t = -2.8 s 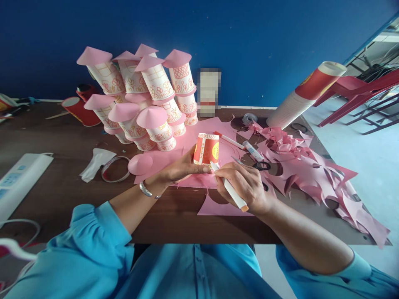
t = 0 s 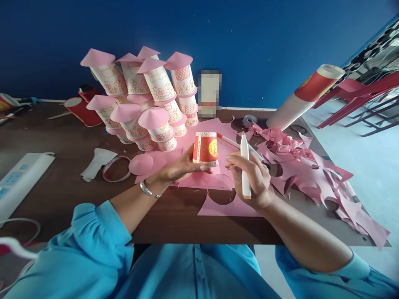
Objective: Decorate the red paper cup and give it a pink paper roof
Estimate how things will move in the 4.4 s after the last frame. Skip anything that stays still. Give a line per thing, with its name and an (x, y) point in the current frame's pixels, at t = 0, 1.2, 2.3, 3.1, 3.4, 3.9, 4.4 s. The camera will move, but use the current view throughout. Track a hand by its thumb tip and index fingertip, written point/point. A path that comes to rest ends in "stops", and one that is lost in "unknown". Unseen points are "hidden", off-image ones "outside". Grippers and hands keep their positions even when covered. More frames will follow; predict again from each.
white marker with orange end: (246, 166) (232, 157) (235, 153) (231, 154) (232, 152) (233, 150) (227, 152)
left hand: (211, 168)/(214, 151) (206, 167)/(206, 142) (209, 164)/(205, 137) (207, 165)/(208, 143) (209, 168)/(214, 143) (205, 163)/(212, 145) (215, 173)/(215, 149)
right hand: (231, 167)/(226, 158) (214, 165)/(219, 148) (218, 163)/(224, 143) (206, 171)/(220, 141) (207, 171)/(220, 138) (213, 164)/(222, 137) (212, 166)/(215, 140)

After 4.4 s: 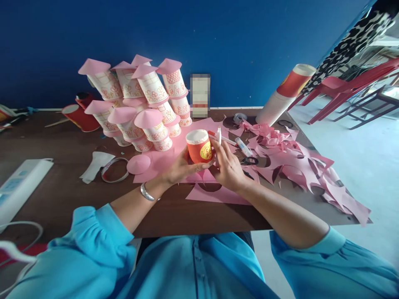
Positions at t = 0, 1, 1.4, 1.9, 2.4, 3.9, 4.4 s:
red paper cup with gold emblem: (199, 147) (189, 138) (186, 134) (190, 138) (200, 147) stops
white marker with orange end: (219, 146) (210, 154) (209, 154) (210, 154) (219, 146) (229, 173) (230, 171)
left hand: (208, 166)/(207, 145) (182, 144)/(197, 140) (175, 136)/(194, 135) (180, 142)/(198, 143) (197, 158)/(205, 146) (203, 158)/(205, 147) (202, 160)/(205, 149)
right hand: (206, 161)/(207, 136) (198, 171)/(199, 147) (198, 173)/(197, 148) (200, 166)/(198, 146) (202, 168)/(210, 132) (215, 164)/(212, 159) (216, 163)/(213, 159)

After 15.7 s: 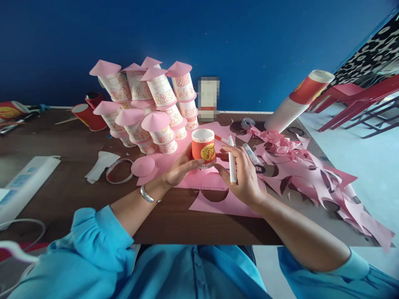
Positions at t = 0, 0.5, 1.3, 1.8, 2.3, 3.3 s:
red paper cup with gold emblem: (203, 147) (205, 150) (206, 152) (206, 150) (207, 153) (207, 155)
white marker with orange end: (232, 160) (244, 170) (235, 178) (234, 178) (233, 178) (230, 179)
left hand: (204, 160)/(208, 144) (211, 167)/(209, 150) (216, 167)/(213, 149) (216, 166)/(211, 151) (219, 170)/(211, 154) (219, 170)/(211, 154)
right hand: (217, 163)/(220, 150) (233, 164)/(226, 148) (224, 170)/(220, 167) (224, 172)/(219, 167) (223, 172)/(216, 167) (220, 171)/(216, 169)

